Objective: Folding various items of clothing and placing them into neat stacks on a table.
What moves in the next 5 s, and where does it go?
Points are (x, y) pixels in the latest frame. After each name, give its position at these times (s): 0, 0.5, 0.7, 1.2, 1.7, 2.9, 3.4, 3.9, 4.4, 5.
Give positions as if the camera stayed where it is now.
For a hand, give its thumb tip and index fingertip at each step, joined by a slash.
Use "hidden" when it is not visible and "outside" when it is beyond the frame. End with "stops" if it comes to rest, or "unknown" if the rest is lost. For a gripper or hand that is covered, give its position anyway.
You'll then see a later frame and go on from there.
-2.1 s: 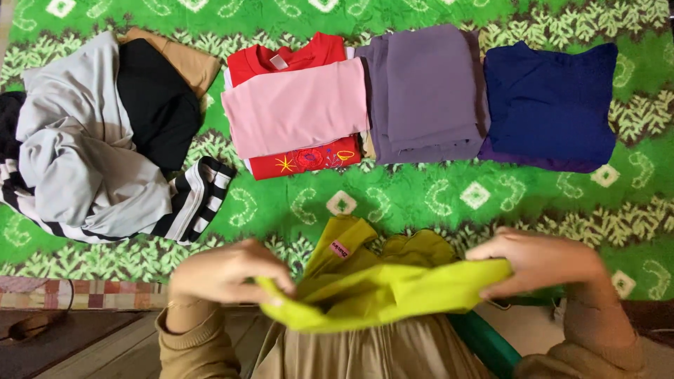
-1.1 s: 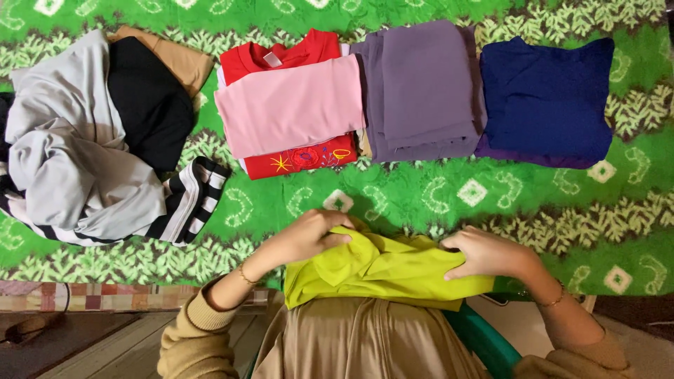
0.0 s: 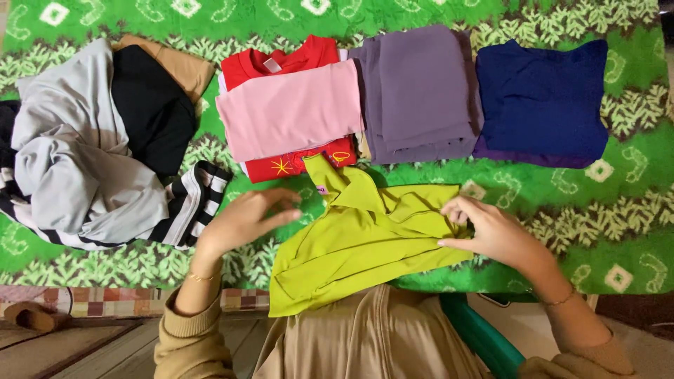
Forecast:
lime green garment: (363, 240) (369, 226) (363, 210) (367, 219) (369, 238) (353, 223) (363, 216) (366, 221) (366, 220) (364, 229)
left hand: (299, 215)/(298, 205) (290, 161)/(299, 161) (257, 137)/(266, 132) (265, 162)/(276, 160) (281, 207)/(280, 208) (418, 214)/(422, 195) (460, 207)/(461, 210) (444, 234)/(448, 232) (413, 266)/(403, 264) (300, 213)/(295, 177)
right hand: (441, 244)/(446, 213) (467, 205)/(464, 185) (483, 191)/(482, 172) (472, 176)/(468, 166) (463, 196)/(461, 205) (448, 190)/(448, 163) (452, 180)/(448, 160) (440, 180)/(444, 162) (449, 216)/(452, 167) (447, 222)/(431, 206)

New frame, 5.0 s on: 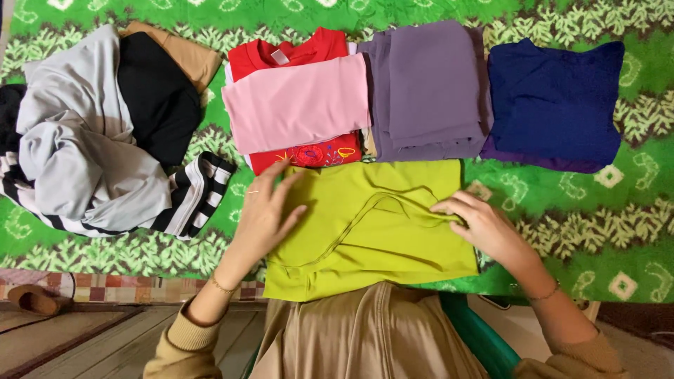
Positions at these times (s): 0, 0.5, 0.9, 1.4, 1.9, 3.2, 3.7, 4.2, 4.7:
left hand: (305, 208)/(301, 172) (303, 252)/(299, 244) (302, 270)/(300, 265) (298, 250)/(300, 238) (283, 184)/(280, 170) (285, 184)/(289, 185) (274, 236)/(291, 222) (278, 258)/(292, 248) (296, 240)/(300, 227)
right hand: (452, 223)/(437, 206) (423, 253)/(421, 244) (411, 274)/(402, 246) (441, 239)/(438, 231) (460, 179)/(465, 160) (484, 170)/(484, 162) (484, 207)/(484, 198) (477, 233)/(477, 226) (474, 203)/(473, 179)

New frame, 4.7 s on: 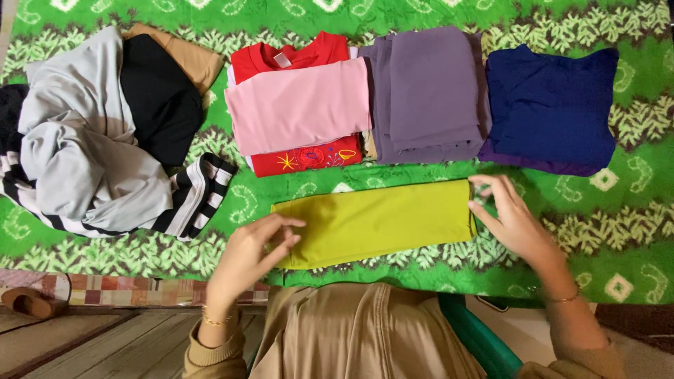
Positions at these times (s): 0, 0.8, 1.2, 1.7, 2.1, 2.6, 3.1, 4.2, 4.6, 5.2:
lime green garment: (373, 222) (373, 222) (373, 222) (374, 222) (375, 222) (409, 217) (387, 221) (360, 224) stops
left hand: (297, 240)/(301, 226) (373, 232)/(372, 196) (346, 232)/(352, 216) (295, 230)/(280, 233) (293, 220)/(278, 211) (330, 234)/(326, 226) (367, 243)/(361, 203) (321, 245)/(321, 213) (322, 226)/(292, 177) (354, 224)/(348, 189)
right hand: (473, 203)/(471, 180) (385, 228)/(384, 190) (432, 202)/(448, 167) (452, 202)/(470, 188) (457, 197)/(471, 187) (494, 185)/(507, 168) (445, 209)/(456, 184) (411, 204)/(406, 180) (393, 204)/(396, 174) (362, 230)/(359, 192)

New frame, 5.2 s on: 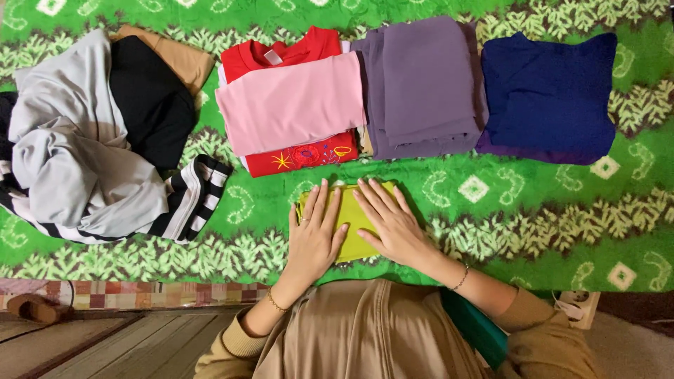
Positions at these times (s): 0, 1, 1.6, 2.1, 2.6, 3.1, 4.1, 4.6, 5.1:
lime green garment: (351, 221) (356, 234) (365, 207) (366, 211) (365, 213) (303, 186) (290, 96) stops
left hand: (348, 224)/(341, 188) (322, 240)/(308, 213) (299, 238)/(303, 233) (325, 222)/(316, 218) (335, 225)/(334, 216) (287, 194)/(269, 171) (245, 103)/(220, 83) (333, 101)/(318, 59) (19, 205)/(21, 226)
right hand: (357, 229)/(352, 191) (395, 224)/(394, 200) (425, 236)/(415, 223) (417, 214)/(420, 192) (407, 209)/(416, 193) (392, 207)/(390, 180) (382, 211)/(378, 186) (382, 212)/(377, 191) (378, 217)/(374, 197)

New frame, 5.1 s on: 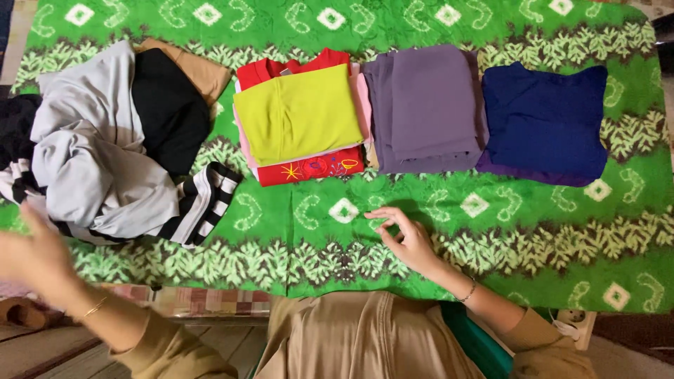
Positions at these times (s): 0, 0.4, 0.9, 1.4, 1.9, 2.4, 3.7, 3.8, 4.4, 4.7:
black and white striped shirt: (198, 207) (198, 207) (198, 207) (198, 207) (210, 209) (235, 230) (306, 247) (331, 254) (363, 226) (363, 226)
left hand: (32, 202)/(31, 223) (31, 249)/(13, 262) (28, 269)/(50, 262) (23, 231)/outside (212, 197)/(207, 182) (340, 300)/(365, 285) (26, 277)/(15, 261) (41, 275)/(23, 264) (263, 259)/(262, 223) (336, 281)/(340, 248)
right hand: (380, 231)/(376, 210) (380, 231)/(377, 210) (383, 231)/(378, 214) (381, 231)/(375, 216) (380, 229)/(373, 218) (375, 236)/(375, 215) (559, 240)/(562, 227) (645, 271)/(649, 245) (524, 216)/(525, 206) (439, 259)/(438, 234)

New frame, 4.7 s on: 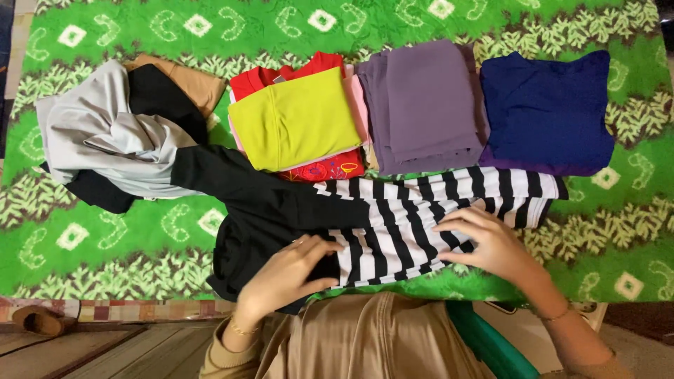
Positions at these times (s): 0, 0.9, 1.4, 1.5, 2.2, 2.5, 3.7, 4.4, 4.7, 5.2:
black and white striped shirt: (363, 226) (371, 218) (371, 218) (371, 218) (366, 216) (361, 217) (336, 217) (355, 224) (366, 242) (365, 220)
left hand: (337, 283)/(340, 249) (366, 252)/(367, 238) (367, 271)/(377, 233) (364, 269)/(372, 236) (287, 226)/(293, 221) (266, 229)/(261, 221) (123, 245)/(119, 231) (140, 241)/(149, 242) (173, 293)/(181, 274) (162, 227)/(161, 192)
right hand: (441, 254)/(438, 229) (409, 250)/(406, 227) (422, 258)/(419, 246) (422, 260)/(420, 248) (439, 253)/(444, 247) (457, 235)/(461, 234) (567, 185)/(567, 174) (601, 197)/(589, 184) (583, 235)/(567, 227) (602, 159)/(570, 154)

